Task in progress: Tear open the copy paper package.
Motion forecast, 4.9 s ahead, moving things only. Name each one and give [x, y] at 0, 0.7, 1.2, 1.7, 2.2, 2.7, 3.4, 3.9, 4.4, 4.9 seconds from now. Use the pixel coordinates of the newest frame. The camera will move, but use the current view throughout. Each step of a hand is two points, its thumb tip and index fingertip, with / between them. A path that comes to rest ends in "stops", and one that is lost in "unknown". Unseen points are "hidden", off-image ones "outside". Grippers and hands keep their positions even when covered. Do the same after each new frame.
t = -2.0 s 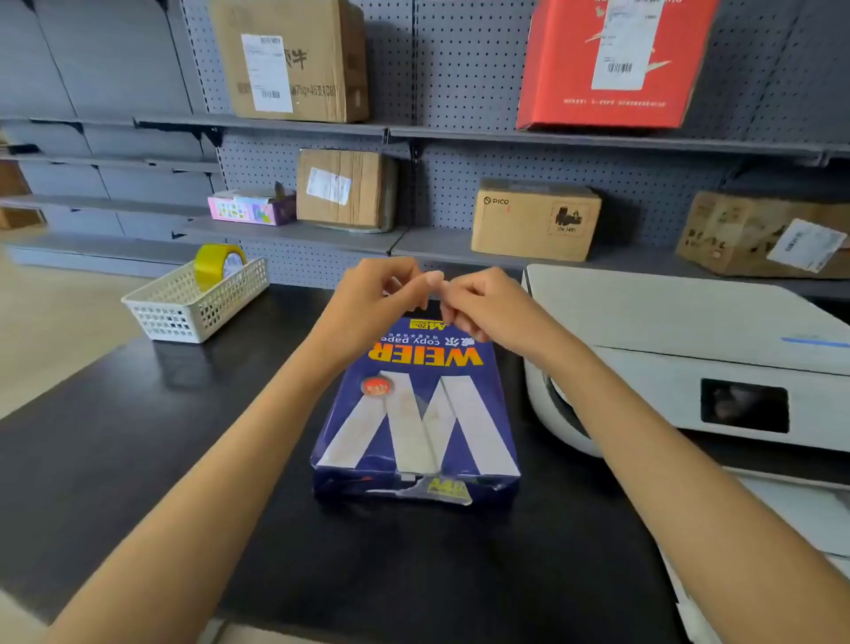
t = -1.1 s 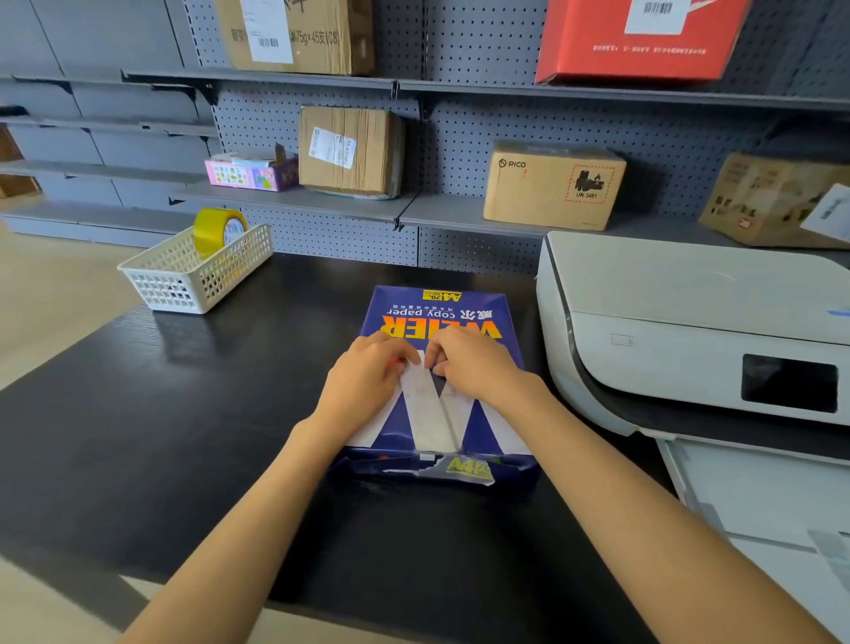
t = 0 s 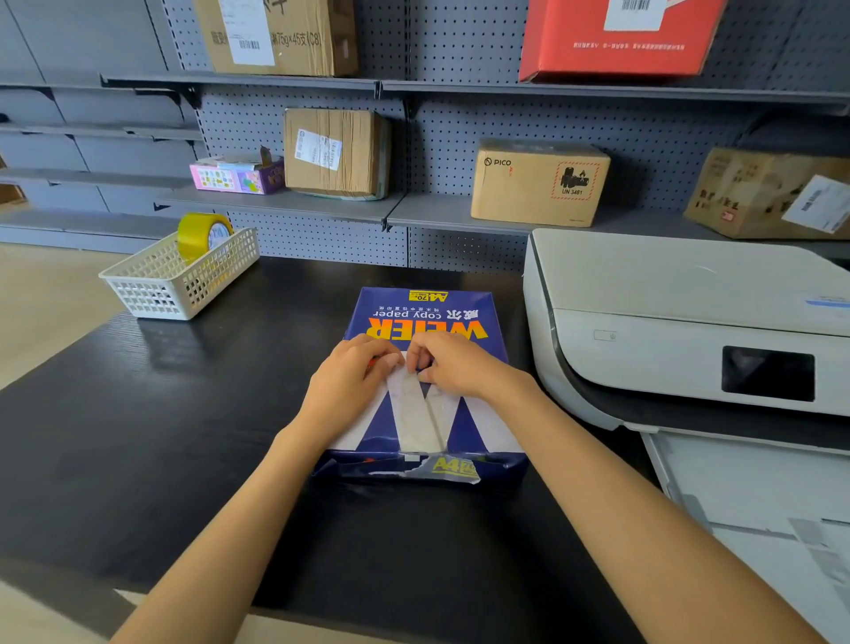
strip of clear tape: [421, 413] [421, 413] [425, 416] [423, 421] [425, 426] [427, 431] [427, 439] [429, 443] stops
left hand: [390, 351]/[400, 357] [384, 356]/[399, 355] [391, 365]/[405, 354] stops
right hand: [419, 374]/[409, 369] [415, 366]/[412, 372] [426, 368]/[423, 371] [430, 377]/[425, 385] [431, 382]/[427, 387] [432, 387]/[431, 391] [430, 401]/[433, 392] [443, 407]/[439, 406] [435, 423]/[438, 417] [435, 438]/[438, 421]

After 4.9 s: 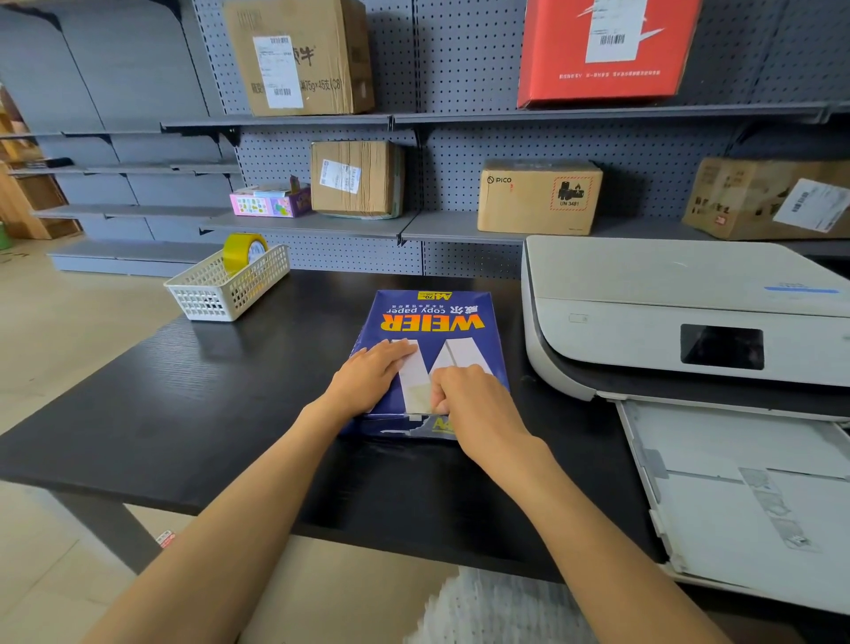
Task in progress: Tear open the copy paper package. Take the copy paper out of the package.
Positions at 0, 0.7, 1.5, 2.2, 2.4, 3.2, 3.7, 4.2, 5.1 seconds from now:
strip of clear tape: [425, 404] [430, 410] [432, 425] [432, 439] [435, 442] [434, 494] [436, 506] [428, 512] [428, 512]
left hand: [401, 355]/[410, 343] [401, 355]/[410, 343] [403, 357]/[412, 344] [408, 365]/[416, 361] [405, 368]/[415, 363] [409, 370]/[414, 362] [419, 383]/[417, 368] [420, 386]/[421, 374] [405, 447]/[406, 399]
right hand: [433, 400]/[436, 389] [448, 412]/[445, 397] [461, 430]/[453, 429] [462, 459]/[453, 455] [466, 462]/[459, 465] [471, 535]/[463, 545] [477, 563]/[462, 578] [469, 433]/[472, 439] [464, 447]/[469, 419]

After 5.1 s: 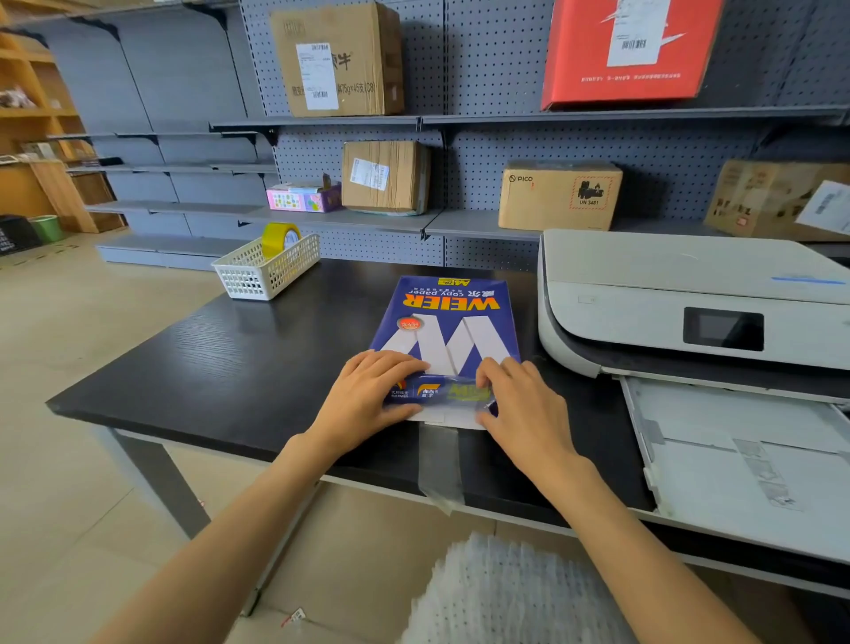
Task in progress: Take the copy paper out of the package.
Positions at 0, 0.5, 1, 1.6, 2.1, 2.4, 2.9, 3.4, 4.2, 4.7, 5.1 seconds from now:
left hand: [422, 406]/[424, 364] [408, 384]/[420, 370] [402, 361]/[415, 354] [393, 375]/[411, 346] [387, 379]/[407, 352] [387, 377]/[406, 352] [360, 389]/[383, 357] [365, 391]/[376, 367] [373, 396]/[389, 345] [362, 394]/[377, 343] [352, 399]/[373, 353]
right hand: [475, 407]/[480, 382] [471, 389]/[477, 371] [480, 372]/[481, 352] [458, 390]/[473, 365] [484, 383]/[483, 358] [493, 386]/[490, 359] [507, 399]/[497, 364] [505, 405]/[491, 358] [513, 402]/[496, 363] stops

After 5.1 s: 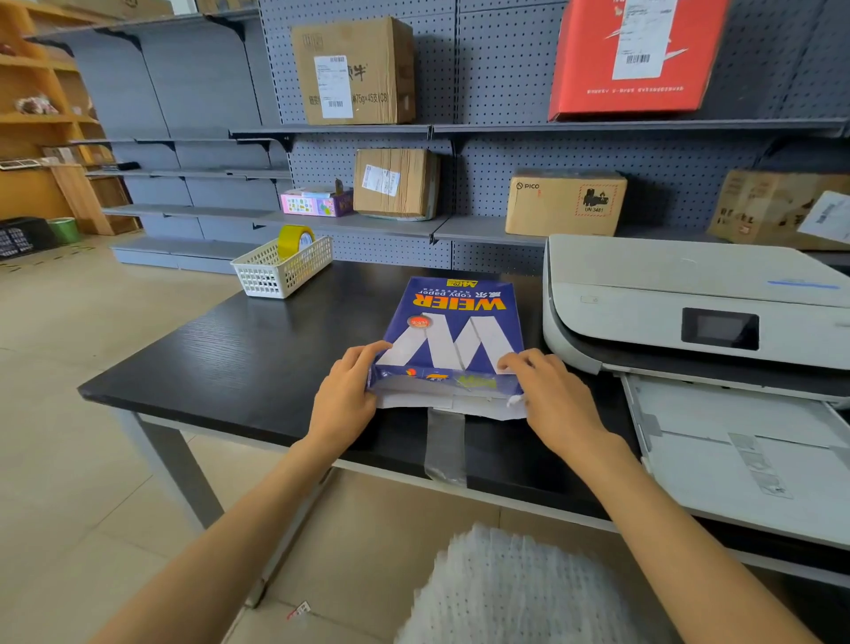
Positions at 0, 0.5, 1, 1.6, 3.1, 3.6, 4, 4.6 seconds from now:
left hand: [365, 390]/[385, 347] [434, 397]/[443, 390] [428, 370]/[438, 355] [437, 362]/[442, 356] [442, 367]/[451, 363] [434, 388]/[441, 378] [409, 387]/[422, 382] [397, 405]/[410, 407]
right hand: [515, 399]/[503, 359] [459, 397]/[440, 387] [473, 378]/[462, 349] [472, 362]/[468, 356] [469, 362]/[470, 353] [484, 384]/[481, 368] [497, 394]/[487, 391] [501, 401]/[485, 397]

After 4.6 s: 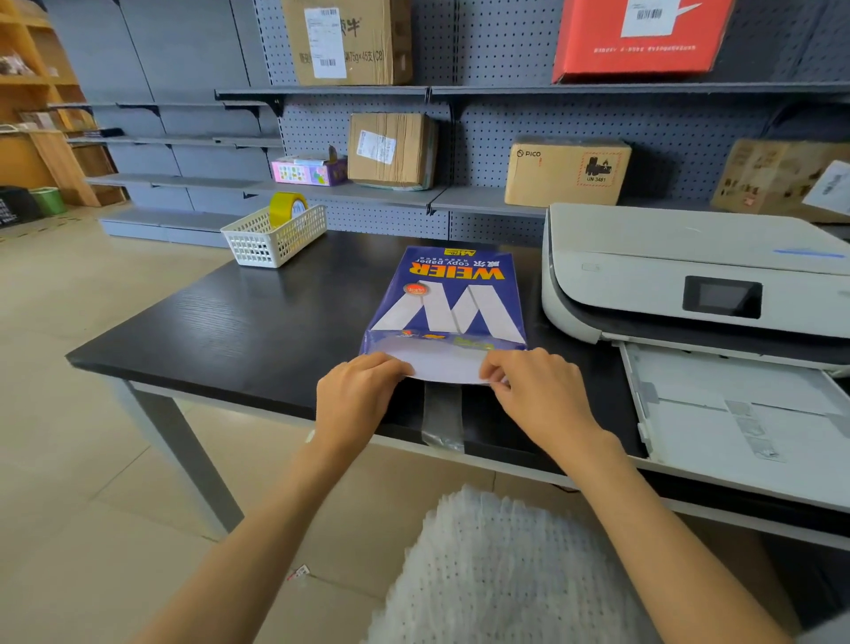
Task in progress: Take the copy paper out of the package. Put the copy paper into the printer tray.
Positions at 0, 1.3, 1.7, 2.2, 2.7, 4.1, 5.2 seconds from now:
white sheet of copy paper: [444, 363] [446, 386] [451, 399] [450, 409] [445, 428] [573, 389] outside
left hand: [393, 373]/[406, 375] [392, 360]/[392, 363] [399, 366]/[383, 366] [383, 385]/[380, 369] [373, 405]/[376, 396] [482, 363]/[482, 321] [789, 406]/[772, 357]
right hand: [499, 369]/[483, 365] [517, 395]/[524, 376] [509, 372]/[503, 378] [517, 402]/[508, 378] [516, 405]/[502, 391] [677, 378]/[653, 373] outside

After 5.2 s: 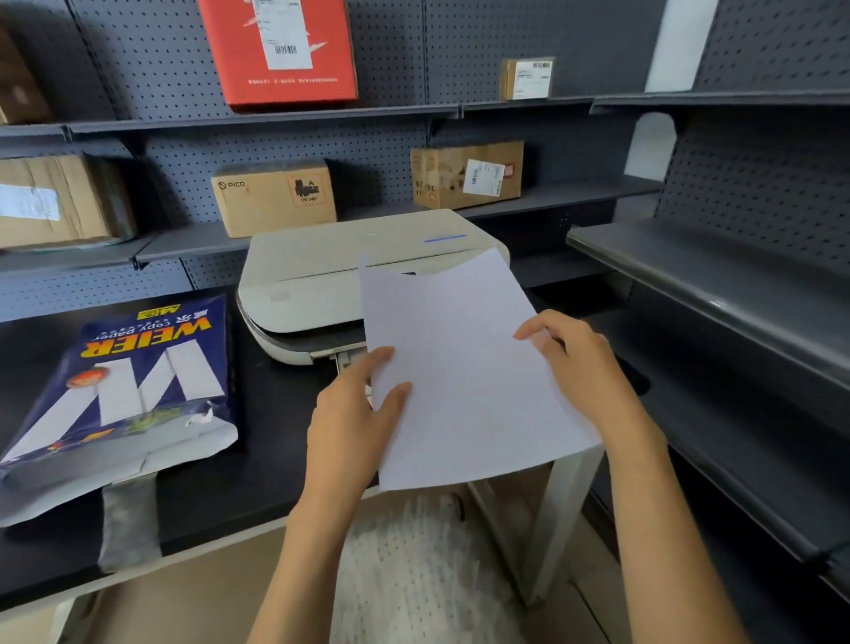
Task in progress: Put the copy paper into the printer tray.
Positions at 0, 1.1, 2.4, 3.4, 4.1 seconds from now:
white sheet of copy paper: [465, 372] [457, 424] [449, 407] [432, 387] [435, 386]
left hand: [406, 380]/[393, 343] [379, 426]/[386, 404] [371, 404]/[379, 384] [366, 370]/[369, 354] [408, 380]/[403, 367]
right hand: [544, 334]/[521, 339] [525, 384]/[506, 356] [508, 366]/[511, 371] [482, 347]/[467, 343] [477, 383]/[476, 355]

